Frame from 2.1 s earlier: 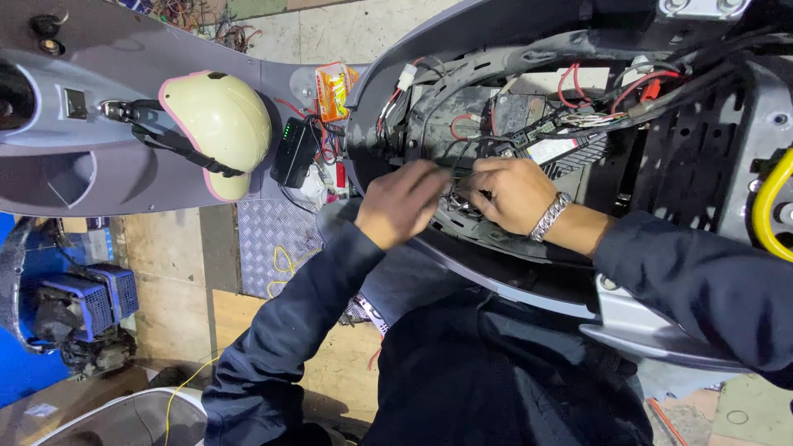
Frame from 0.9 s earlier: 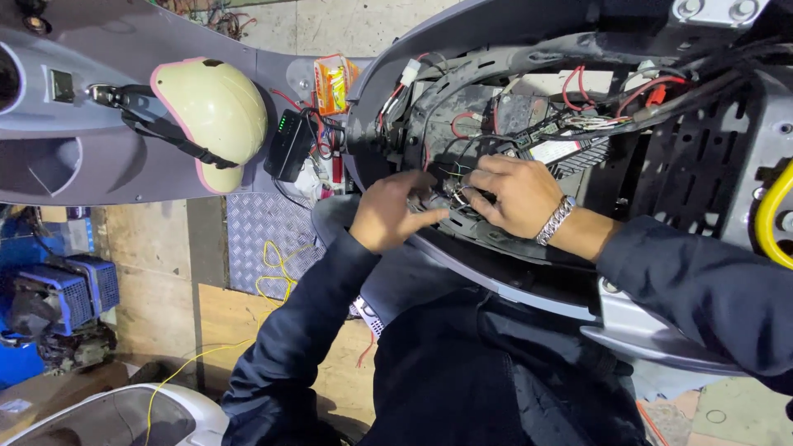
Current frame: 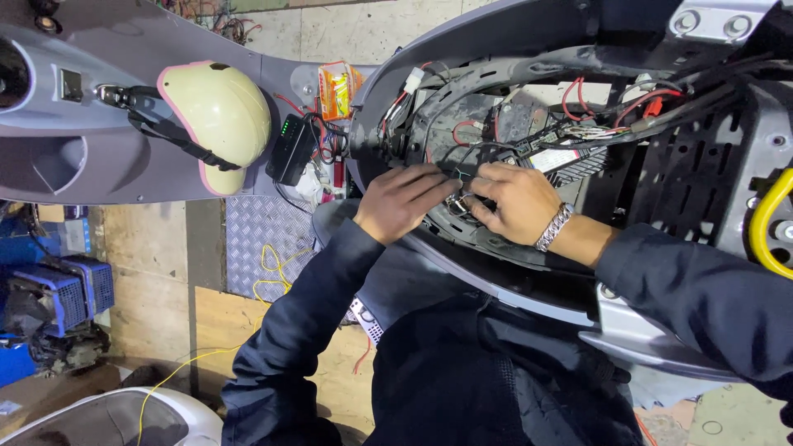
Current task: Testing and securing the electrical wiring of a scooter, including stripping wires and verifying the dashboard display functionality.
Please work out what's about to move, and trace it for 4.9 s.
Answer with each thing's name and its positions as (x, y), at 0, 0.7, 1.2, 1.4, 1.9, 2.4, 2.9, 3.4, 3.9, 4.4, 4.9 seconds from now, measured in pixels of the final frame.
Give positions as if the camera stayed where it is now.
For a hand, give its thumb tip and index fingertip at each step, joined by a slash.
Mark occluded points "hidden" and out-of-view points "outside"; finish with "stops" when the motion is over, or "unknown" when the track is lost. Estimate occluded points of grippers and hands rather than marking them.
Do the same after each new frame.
left hand: (438, 191)/(456, 181) (451, 187)/(462, 165) (450, 187)/(461, 143) (453, 187)/(447, 161) (447, 194)/(451, 190) (443, 196)/(450, 184) (444, 186)/(449, 188) (441, 181)/(444, 172) (445, 177)/(445, 168) (422, 166)/(424, 157) (277, 162)/(277, 154)
right hand: (471, 203)/(477, 196) (457, 212)/(466, 182) (462, 199)/(468, 196) (465, 200)/(470, 200) (464, 201)/(469, 200) (466, 198)/(472, 197) (462, 204)/(459, 186) (466, 208)/(468, 188) (465, 203)/(471, 200) (467, 173)/(465, 163) (238, 123)/(239, 109)

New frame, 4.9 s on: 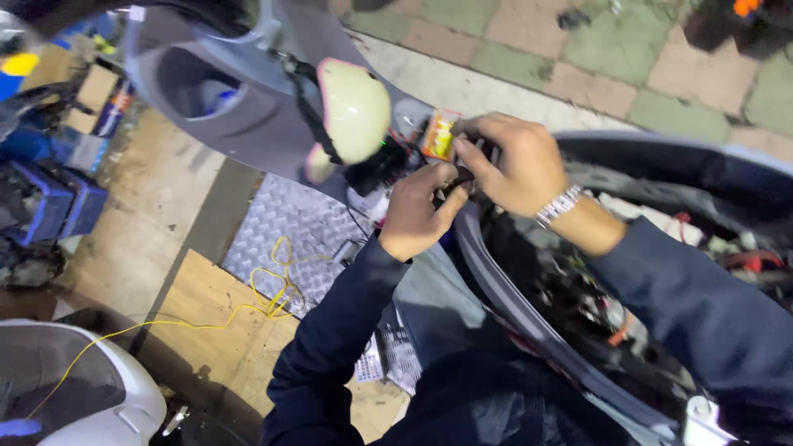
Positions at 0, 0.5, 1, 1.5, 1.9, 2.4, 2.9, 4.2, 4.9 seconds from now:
left hand: (465, 186)/(461, 179) (290, 133)/(297, 132) (268, 117)/(268, 114) (99, 55)/(27, 17) (45, 24)/outside (48, 20)/outside stops
right hand: (458, 143)/(460, 132) outside outside outside outside outside outside outside outside

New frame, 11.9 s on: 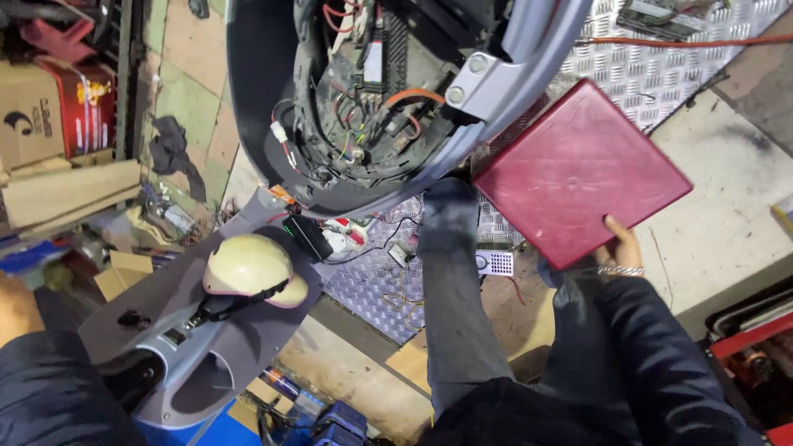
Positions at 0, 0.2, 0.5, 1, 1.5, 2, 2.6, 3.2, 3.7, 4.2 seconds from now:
dark red plastic stool: (580, 176) (564, 182) (543, 182) (534, 193) (499, 200) (504, 169) (470, 162) (446, 181) stops
right hand: (603, 214)/(611, 203) (585, 219)/(590, 215) (563, 213)/(573, 227) (511, 228)/(539, 231) (470, 194)/(489, 186) (470, 163)/(476, 147) (480, 178)/(478, 161) (380, 282)/(369, 272) (360, 270)/(371, 269) (378, 142)/(375, 139)

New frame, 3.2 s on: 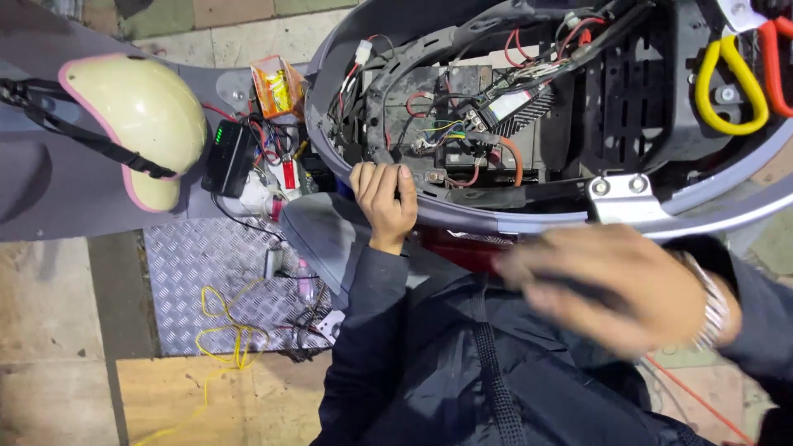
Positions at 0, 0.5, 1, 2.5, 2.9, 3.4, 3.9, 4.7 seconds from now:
left hand: (403, 169)/(404, 182) (404, 162)/(407, 173) (401, 165)/(406, 175) (406, 129)/(400, 119) (419, 141)/(411, 119) stops
right hand: (535, 300)/(502, 275) (557, 268)/(529, 276) (502, 166)/(495, 160) (466, 132)/(471, 122) (459, 129)/(461, 117) (461, 129)/(467, 122) stops

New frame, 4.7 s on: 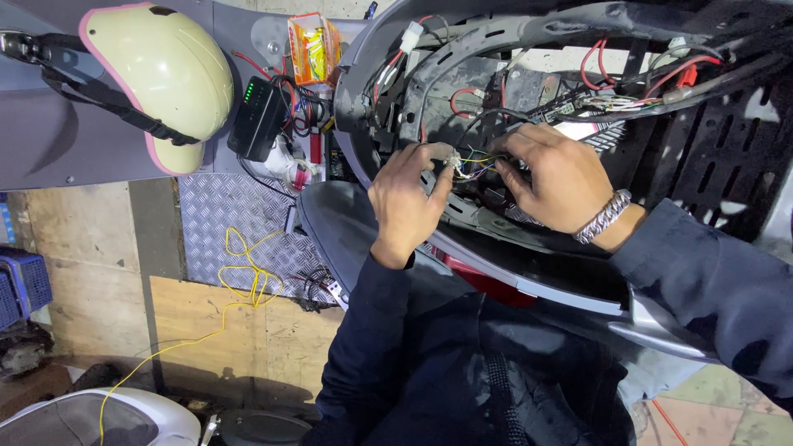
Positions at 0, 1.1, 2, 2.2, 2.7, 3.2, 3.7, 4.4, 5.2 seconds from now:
left hand: (450, 169)/(448, 153) (462, 172)/(466, 163) (466, 139)/(463, 141) (463, 150)/(462, 144) (468, 145)/(458, 138) (484, 135)/(471, 136) (469, 147)/(465, 138) (458, 160)/(452, 153) (476, 165)/(473, 158)
right hand: (500, 166)/(507, 162) (462, 163)/(463, 154) (470, 157)/(470, 152) (471, 155)/(476, 154) (474, 149)/(470, 146) (468, 162)/(469, 155) (470, 152)/(470, 144) (478, 165)/(484, 153) (474, 177)/(472, 157)

